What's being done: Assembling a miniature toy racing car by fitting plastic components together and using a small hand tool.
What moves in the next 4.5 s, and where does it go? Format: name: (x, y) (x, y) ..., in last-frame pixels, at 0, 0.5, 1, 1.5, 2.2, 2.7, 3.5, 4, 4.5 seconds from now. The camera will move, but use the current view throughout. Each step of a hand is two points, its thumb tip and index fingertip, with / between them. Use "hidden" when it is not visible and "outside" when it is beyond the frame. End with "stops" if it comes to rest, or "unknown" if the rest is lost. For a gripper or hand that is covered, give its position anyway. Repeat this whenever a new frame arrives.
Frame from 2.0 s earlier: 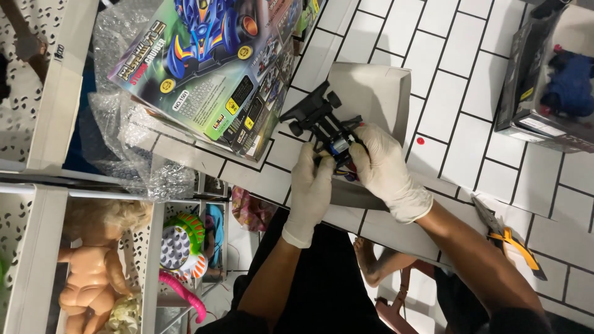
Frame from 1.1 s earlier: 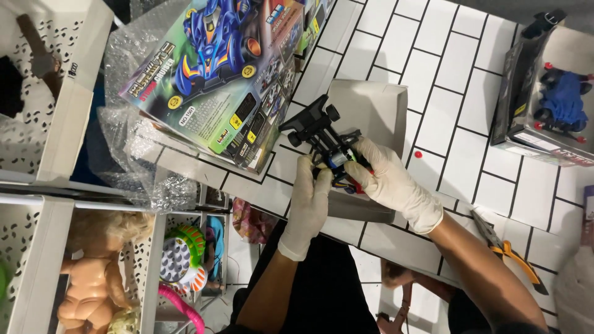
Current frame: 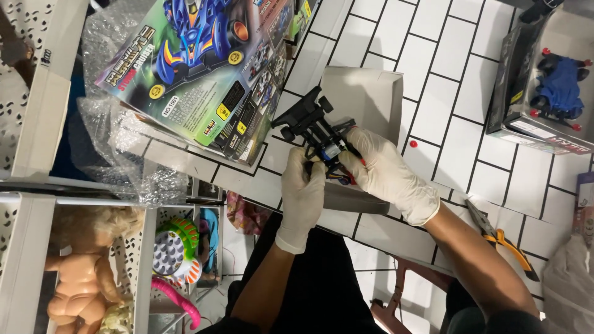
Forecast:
black toy car chassis: (316, 132) (318, 131) (317, 129) (317, 129) (316, 128) (318, 131) (313, 138) (293, 146) (293, 150)
black wheel with metal axle: (354, 150) hidden hidden hidden hidden hidden (363, 152) (386, 134) (345, 167)
small silver and blue motor: (330, 151) (333, 150) (331, 149) (333, 149) (331, 150) (334, 151) (335, 156) (322, 153) (316, 149)
left hand: (317, 163)/(318, 162) (322, 163)/(324, 161) (318, 160)/(321, 158) (323, 163)/(324, 163) (319, 162)/(318, 162) (322, 165)/(323, 166) (330, 162)/(323, 151) (323, 160)/(314, 151) (322, 169)/(306, 154)
right hand: (343, 152)/(343, 147) (347, 147)/(344, 144) (344, 148)/(341, 144) (348, 147)/(343, 143) (344, 148)/(342, 144) (347, 148)/(345, 145) (349, 149)/(343, 146) (365, 135)/(365, 121) (324, 166)/(320, 165)

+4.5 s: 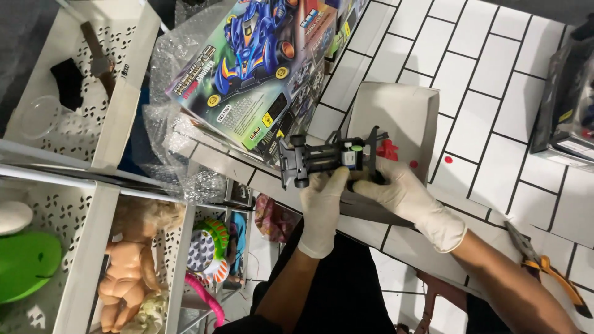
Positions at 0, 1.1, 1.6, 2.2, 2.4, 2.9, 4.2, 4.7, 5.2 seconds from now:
black toy car chassis: (327, 158) (350, 165) (374, 181) (363, 190) (361, 189) (356, 188) (375, 142) (403, 127) (367, 144)
black wheel with metal axle: (377, 177) (398, 157) (429, 160) (400, 173) (397, 171) (398, 173) (415, 160) (435, 156) (397, 167)
small silver and blue motor: (349, 158) (373, 156) (390, 171) (365, 183) (362, 181) (357, 180) (364, 124) (386, 118) (363, 127)
left hand: (353, 178)/(339, 163) (382, 213)/(367, 190) (319, 213)/(372, 188) (357, 177)/(364, 174) (352, 176)/(358, 169) (346, 174)/(353, 169) (353, 126)/(358, 118) (370, 143)/(372, 126) (359, 147)/(346, 122)
right hand: (356, 175)/(352, 174) (376, 166)/(379, 155) (409, 169)/(406, 158) (390, 178)/(388, 164) (383, 176)/(385, 165) (375, 173)/(375, 173) (384, 164)/(400, 165) (424, 147)/(438, 146) (372, 191)/(384, 161)

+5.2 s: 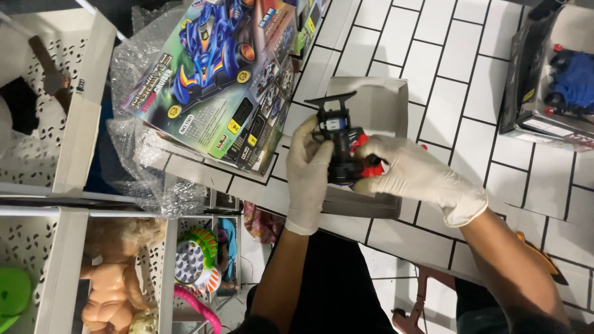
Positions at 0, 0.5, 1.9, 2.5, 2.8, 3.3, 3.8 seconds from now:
black toy car chassis: (339, 141) (349, 152) (342, 153) stops
black wheel with metal axle: (372, 161) (403, 135) hidden hidden hidden (396, 133) hidden
small silver and blue motor: (335, 123) (351, 136) (348, 147) stops
left hand: (333, 144)/(318, 119) (342, 155)/(336, 133) (342, 172)/(340, 158) (345, 173)/(342, 160) (330, 166)/(330, 157) (327, 177)/(338, 162) (342, 173)/(341, 165)
right hand: (350, 187)/(359, 155) (391, 149)/(380, 138) (354, 162)/(350, 154) (349, 170)/(353, 173) (355, 171)/(357, 175) (376, 140)/(372, 135) (366, 154)/(358, 147)

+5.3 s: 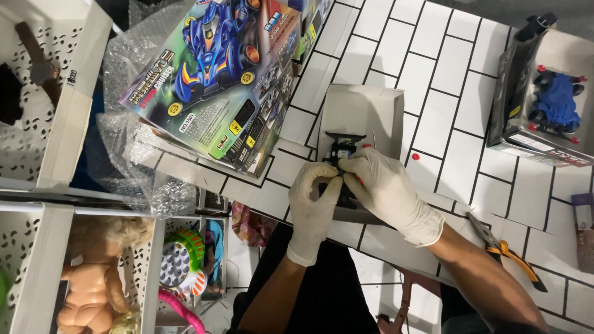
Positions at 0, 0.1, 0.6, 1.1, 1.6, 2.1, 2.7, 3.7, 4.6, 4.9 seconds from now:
black wheel with metal axle: hidden hidden (383, 134) (371, 148) stops
left hand: (339, 175)/(336, 174) (341, 177)/(338, 175) (346, 182)/(351, 176) (345, 182)/(349, 175) (351, 187)/(352, 176) (340, 182)/(338, 170) (338, 183)/(332, 178) (335, 179)/(333, 175) (334, 172)/(334, 165) (334, 173)/(330, 160)
right hand: (347, 169)/(344, 168) (348, 169)/(347, 167) (393, 137)/(393, 130) (397, 133)/(386, 126) (341, 191)/(320, 154) (337, 183)/(337, 166) (347, 174)/(341, 168) (341, 175)/(341, 170) (394, 134)/(386, 128) (394, 147)/(376, 128)

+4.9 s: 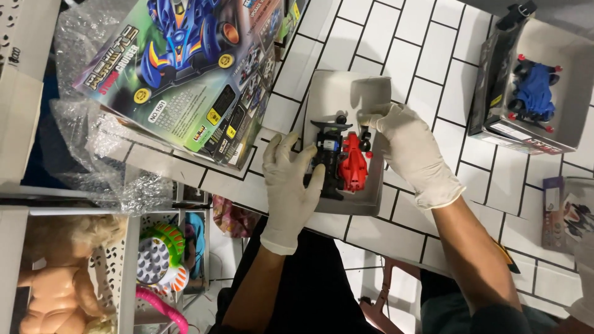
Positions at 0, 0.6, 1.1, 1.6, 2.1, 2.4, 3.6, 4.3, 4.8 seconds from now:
black toy car chassis: (328, 159) (335, 163) (338, 177) (324, 163) (326, 164) (313, 159) (312, 169) stops
small silver and blue motor: (330, 145) (338, 149) (340, 165) (335, 162) (329, 160) (325, 158) hidden hidden hidden
left hand: (322, 166)/(317, 152) (323, 167)/(309, 140) (338, 180)/(331, 171) (333, 168)/(323, 160) (331, 170)/(324, 152) (318, 163)/(311, 159) (315, 167)/(300, 138) (322, 171)/(318, 150) (318, 172)/(317, 153)
right hand: (381, 137)/(363, 118) (356, 127)/(352, 129) (348, 139)/(345, 133) (329, 169)/(342, 128) (332, 165)/(332, 134) (336, 158)/(317, 147) (353, 147)/(358, 153) (329, 164)/(328, 153) (330, 161)/(326, 156)

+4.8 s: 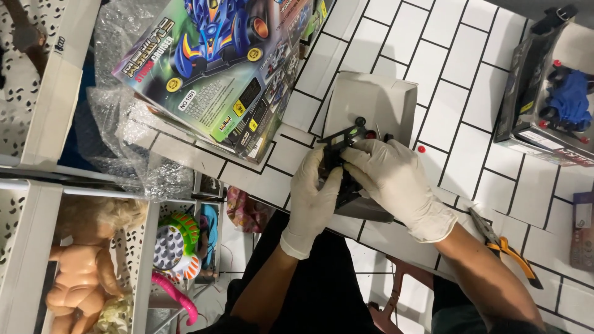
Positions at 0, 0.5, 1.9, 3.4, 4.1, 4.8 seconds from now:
black toy car chassis: (336, 163) (337, 163) (341, 150) (340, 150) (342, 142) (342, 142)
small silver and blue motor: hidden hidden hidden (389, 134) (342, 171) (349, 166)
left hand: (337, 168)/(337, 149) (337, 166)/(335, 144) (353, 190)/(342, 136) (349, 171)/(340, 161) (349, 174)/(343, 166) (347, 180)/(337, 148)
right hand: (349, 158)/(345, 153) (345, 157)/(349, 154) (358, 148)/(366, 142) (375, 144)/(378, 126) (350, 174)/(347, 163) (355, 169)/(363, 166)

